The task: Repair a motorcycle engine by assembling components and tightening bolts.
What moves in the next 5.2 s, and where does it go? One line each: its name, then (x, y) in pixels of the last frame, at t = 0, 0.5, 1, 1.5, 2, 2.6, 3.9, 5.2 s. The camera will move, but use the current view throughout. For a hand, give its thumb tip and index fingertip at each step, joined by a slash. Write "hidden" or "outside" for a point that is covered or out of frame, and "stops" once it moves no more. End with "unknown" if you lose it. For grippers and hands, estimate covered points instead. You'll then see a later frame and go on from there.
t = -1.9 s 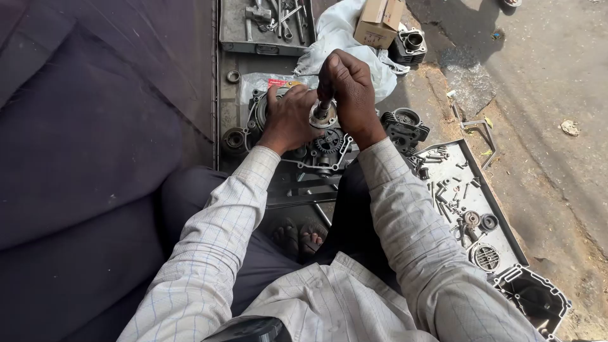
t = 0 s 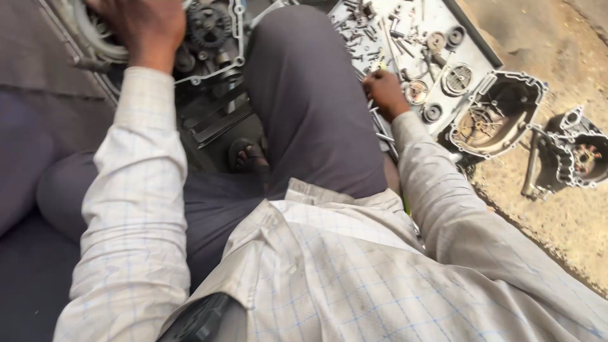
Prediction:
long steel socket wrench: hidden hidden outside outside outside outside outside (137, 5)
steel sliding T-bar handle: (285, 114) (285, 114) (285, 114) outside outside outside (44, 3) outside
right hand: (364, 80)/(362, 83) (372, 128)/(375, 124) (310, 131)/(314, 122) (308, 17)/(315, 3) outside outside outside outside

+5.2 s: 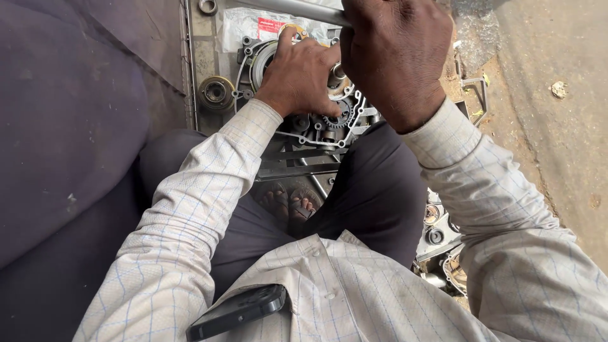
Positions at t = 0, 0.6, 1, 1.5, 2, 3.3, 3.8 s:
long steel socket wrench: (339, 71) (331, 77) (329, 67) (326, 53) hidden (469, 182) (473, 184)
steel sliding T-bar handle: (306, 10) (274, 25) (269, 7) (235, 37) (276, 126) (598, 140) (583, 175)
left hand: (339, 113)/(336, 63) (344, 108)/(333, 57) (342, 114)/(322, 72) (330, 96)/(334, 65) (333, 100)/(326, 65) unknown
right hand: (364, 24)/(358, 12) (352, 29)/(358, 33) (327, 7)/(341, 10) (343, 27)/(347, 25) (312, 37)/(340, 17) (525, 186)/(525, 200) (525, 183)/(533, 193)

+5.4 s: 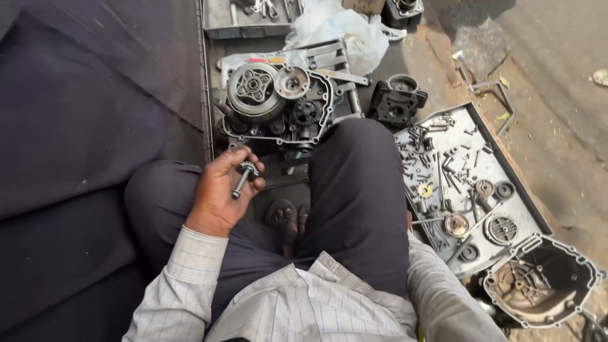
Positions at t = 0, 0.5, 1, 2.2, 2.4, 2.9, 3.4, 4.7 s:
red-handled circlip pliers: hidden (453, 180) (304, 142) (299, 107) (299, 111) (300, 114) (301, 103) (293, 118)
small gear on a steel shaft: (245, 176) (300, 185) (304, 173) hidden hidden hidden hidden hidden
left hand: (238, 149)/(243, 148) (303, 159)/(311, 167) (311, 137)/(316, 145) (282, 114)/(285, 110) (285, 115)/(288, 110) (288, 117)/(289, 112) (287, 113)/(288, 110) (285, 112)/(288, 107)
right hand: (388, 185)/(391, 176) (477, 184)/(480, 188) (283, 140)/(293, 104) (284, 107)/(276, 95) (280, 110)/(274, 96) (280, 109)/(277, 98) (280, 106)/(277, 95) (279, 109)/(278, 92)

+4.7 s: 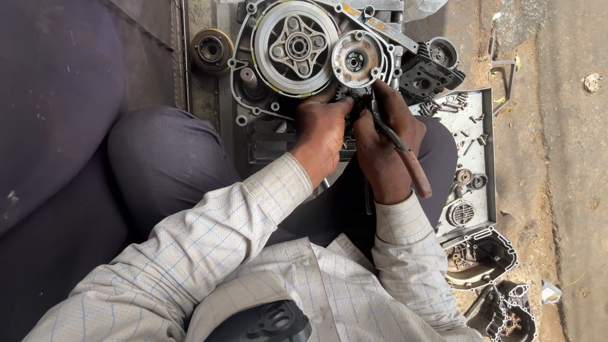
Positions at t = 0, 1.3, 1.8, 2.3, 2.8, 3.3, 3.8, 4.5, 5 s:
red-handled circlip pliers: (385, 131) (411, 109) (416, 109) (416, 112) (415, 171) (408, 200) (495, 238) (531, 278) (536, 278)
black toothed gear: (352, 101) (355, 99) (354, 99) (363, 107) (367, 154) (348, 180) (322, 152) (461, 216) (458, 214)
small gear on a steel shaft: hidden (345, 128) (343, 126) (351, 132) (354, 187) (332, 215) (305, 193) hidden hidden
left hand: (352, 98)/(353, 86) (346, 99)/(352, 82) (344, 100)/(347, 79) (353, 104)/(356, 86) (360, 161)/(358, 138) (340, 190)/(346, 173) (323, 165)/(320, 162) (481, 229)/(468, 226) (472, 223)/(469, 223)
right hand: (367, 108)/(374, 83) (394, 90)/(407, 59) (396, 89)/(404, 60) (395, 90)/(404, 61) (401, 154)/(398, 128) (409, 185)/(401, 157) (518, 229)/(505, 202) (549, 271)/(563, 243) (551, 278)/(564, 252)

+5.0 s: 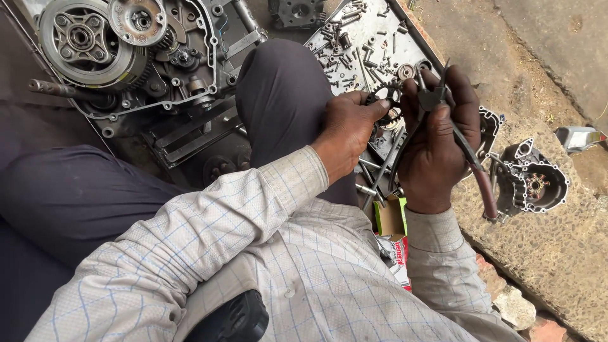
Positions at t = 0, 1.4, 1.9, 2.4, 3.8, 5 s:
black toothed gear: (382, 105) (373, 103) (380, 89) (376, 67) hidden (346, 40)
small gear on a steel shaft: hidden hidden (322, 94) hidden (187, 95) (188, 64)
left hand: (387, 103)/(389, 106) (396, 88)/(373, 88) (366, 47)/(367, 56) (123, 252)/(136, 248) (102, 127)/(119, 90) (143, 83)/(137, 70)
right hand: (444, 105)/(454, 71) (410, 90)/(396, 87) (405, 82)/(394, 80) (391, 54)/(388, 52) (166, 141)/(157, 98) (161, 104)/(150, 86)

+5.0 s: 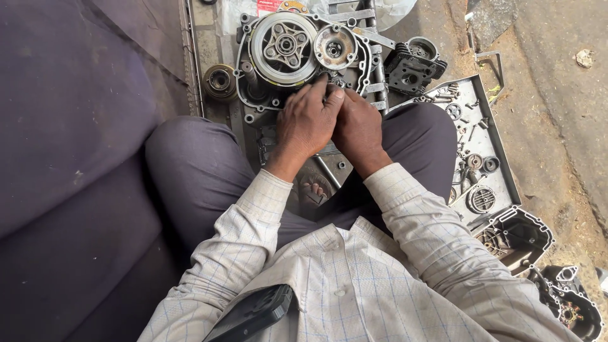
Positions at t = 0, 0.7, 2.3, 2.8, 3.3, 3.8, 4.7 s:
steel sliding T-bar handle: hidden hidden (429, 244) (453, 203) (438, 191) (467, 184) (425, 103)
small gear on a steel shaft: (334, 84) hidden (314, 83) stops
right hand: (327, 107)/(328, 92) (476, 174)/(488, 165) (414, 252)/(415, 255) (426, 228)/(428, 223) (413, 200)/(420, 208) (438, 207)/(442, 208) (423, 123)/(402, 130)

